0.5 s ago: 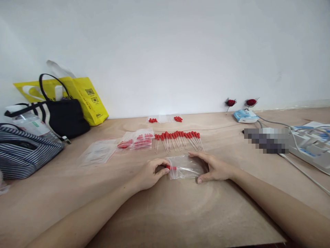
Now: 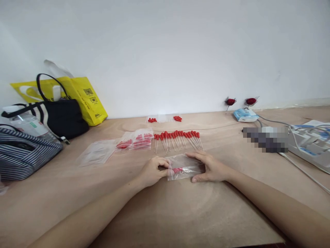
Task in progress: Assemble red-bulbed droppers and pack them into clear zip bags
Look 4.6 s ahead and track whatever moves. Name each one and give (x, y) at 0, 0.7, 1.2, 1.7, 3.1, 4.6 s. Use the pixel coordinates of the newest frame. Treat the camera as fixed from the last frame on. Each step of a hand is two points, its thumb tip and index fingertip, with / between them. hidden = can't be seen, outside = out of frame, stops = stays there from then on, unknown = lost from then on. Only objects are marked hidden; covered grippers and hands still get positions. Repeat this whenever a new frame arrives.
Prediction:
clear zip bag: (185, 167) (182, 166) (183, 166) (183, 166) (178, 164) (178, 164)
red-bulbed dropper: (155, 142) (156, 143) (147, 137) (151, 154) (179, 162) (179, 162)
red-bulbed dropper: (157, 142) (157, 142) (157, 142) (157, 142) (157, 142) (147, 137)
left hand: (173, 172)/(172, 172) (169, 133)/(166, 135) (148, 132)/(145, 132) (146, 147)/(143, 147) (157, 152)/(156, 152) (145, 131)/(140, 129)
right hand: (194, 183)/(186, 155) (191, 184)/(182, 160) (191, 184)/(182, 162) (191, 184)/(183, 161) (194, 181)/(186, 154) (194, 181)/(186, 155)

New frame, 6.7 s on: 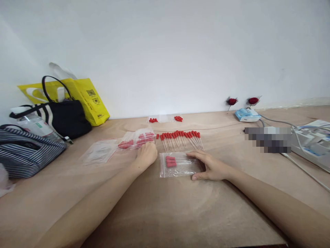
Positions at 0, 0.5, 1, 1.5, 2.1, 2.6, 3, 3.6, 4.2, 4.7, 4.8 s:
clear zip bag: (178, 165) (179, 164) (179, 165) (179, 165) (181, 166) (181, 163) (182, 165) (185, 166) (180, 167) stops
red-bulbed dropper: (157, 143) (156, 152) (152, 161) (147, 159) (154, 158) (166, 159) (168, 159) (176, 161) (179, 163) stops
left hand: (154, 149)/(154, 149) (149, 151)/(158, 149) (144, 151)/(150, 154) (138, 157)/(141, 159) (146, 158)/(149, 159) (160, 159)/(160, 158) (163, 160)/(163, 156) (170, 164)/(168, 160) (165, 170)/(161, 161) (160, 168)/(159, 164) (156, 159)/(157, 157)
right hand: (194, 181)/(186, 155) (194, 182)/(185, 156) (194, 182)/(185, 156) (194, 181)/(186, 156) (194, 181)/(186, 156) (194, 181)/(186, 156) (194, 182)/(185, 157) (194, 181)/(185, 158) (194, 185)/(185, 159) (195, 182)/(186, 162) (195, 182)/(187, 162)

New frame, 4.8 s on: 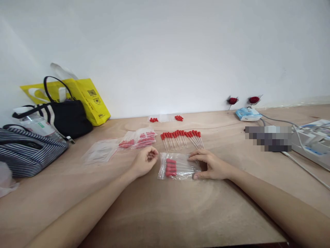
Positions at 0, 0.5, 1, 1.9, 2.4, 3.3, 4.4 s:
clear zip bag: (179, 167) (179, 166) (179, 167) (180, 167) (180, 166) (175, 167) (183, 179)
red-bulbed dropper: (164, 142) (164, 142) (148, 140) (162, 159) (166, 157) (172, 160) hidden
left hand: (157, 158)/(158, 156) (168, 134)/(164, 136) (146, 131)/(141, 131) (162, 159)/(156, 157) (163, 158)/(161, 156) (162, 161)/(158, 161) (166, 177)/(162, 177)

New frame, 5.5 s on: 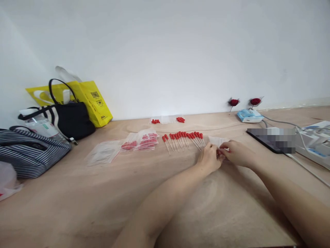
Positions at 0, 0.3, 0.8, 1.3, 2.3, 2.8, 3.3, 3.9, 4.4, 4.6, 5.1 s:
clear zip bag: (219, 147) (218, 144) (209, 139) (210, 138) stops
clear zip bag: (105, 153) (105, 153) (104, 151) (103, 150) (200, 170) (191, 166) (190, 167) stops
left hand: (223, 157)/(221, 154) (189, 171)/(190, 166) (114, 160)/(114, 155) (106, 156)/(106, 158) (181, 161)/(177, 160) (184, 170)/(178, 163) (187, 172)/(182, 169) (184, 161)/(182, 166) (186, 166)/(179, 163) (182, 166)/(175, 162) (174, 172)/(177, 180)
right hand: (222, 150)/(222, 154) (218, 154)/(212, 149) (213, 144)/(209, 137) (212, 143)/(209, 138) (201, 173)/(194, 164) (184, 183)/(181, 152) (180, 184)/(179, 153) (181, 180)/(181, 152) (181, 182)/(180, 153) (181, 182)/(180, 153) (182, 188)/(179, 157)

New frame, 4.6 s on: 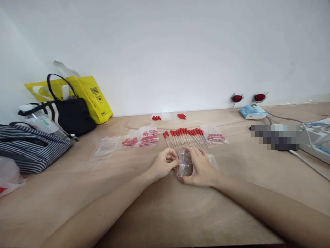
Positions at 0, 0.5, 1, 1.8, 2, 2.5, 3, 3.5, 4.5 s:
red-bulbed dropper: (167, 141) (167, 141) (167, 141) (167, 141) (167, 141) (165, 141) (164, 150) (161, 156) (188, 165)
left hand: (183, 162)/(176, 159) (175, 168)/(178, 177) (178, 175)/(196, 169) (171, 164)/(179, 167) (167, 144)/(167, 142) (163, 148)/(165, 142) (161, 147)/(166, 148) (147, 152)/(153, 154) (182, 165)/(178, 159)
right hand: (181, 179)/(181, 150) (183, 185)/(179, 153) (189, 184)/(181, 152) (191, 178)/(183, 155) (191, 177)/(183, 154) (191, 178)/(183, 155) (191, 178)/(183, 155) (193, 173)/(186, 151) (186, 174)/(180, 154)

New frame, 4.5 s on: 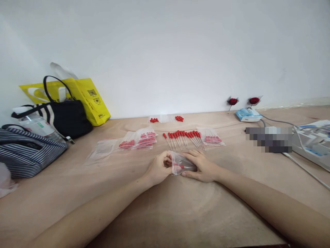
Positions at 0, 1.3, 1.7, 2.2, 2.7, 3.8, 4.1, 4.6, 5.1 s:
red-bulbed dropper: (168, 142) (169, 139) (140, 151) (154, 160) (178, 165) (180, 162) stops
red-bulbed dropper: (172, 141) (172, 141) (172, 141) (172, 141) (172, 141) (172, 141) (173, 139) (144, 147) (148, 154)
left hand: (179, 168)/(175, 162) (161, 134)/(167, 136) (130, 150)/(132, 149) (144, 160)/(147, 160) (173, 163)/(170, 157) (165, 140)/(169, 138) (167, 136)/(169, 135) (135, 143)/(132, 140) (141, 154)/(135, 152)
right hand: (184, 177)/(177, 157) (195, 182)/(185, 154) (196, 182)/(185, 155) (196, 183)/(185, 155) (195, 182)/(185, 155) (198, 181)/(188, 154) stops

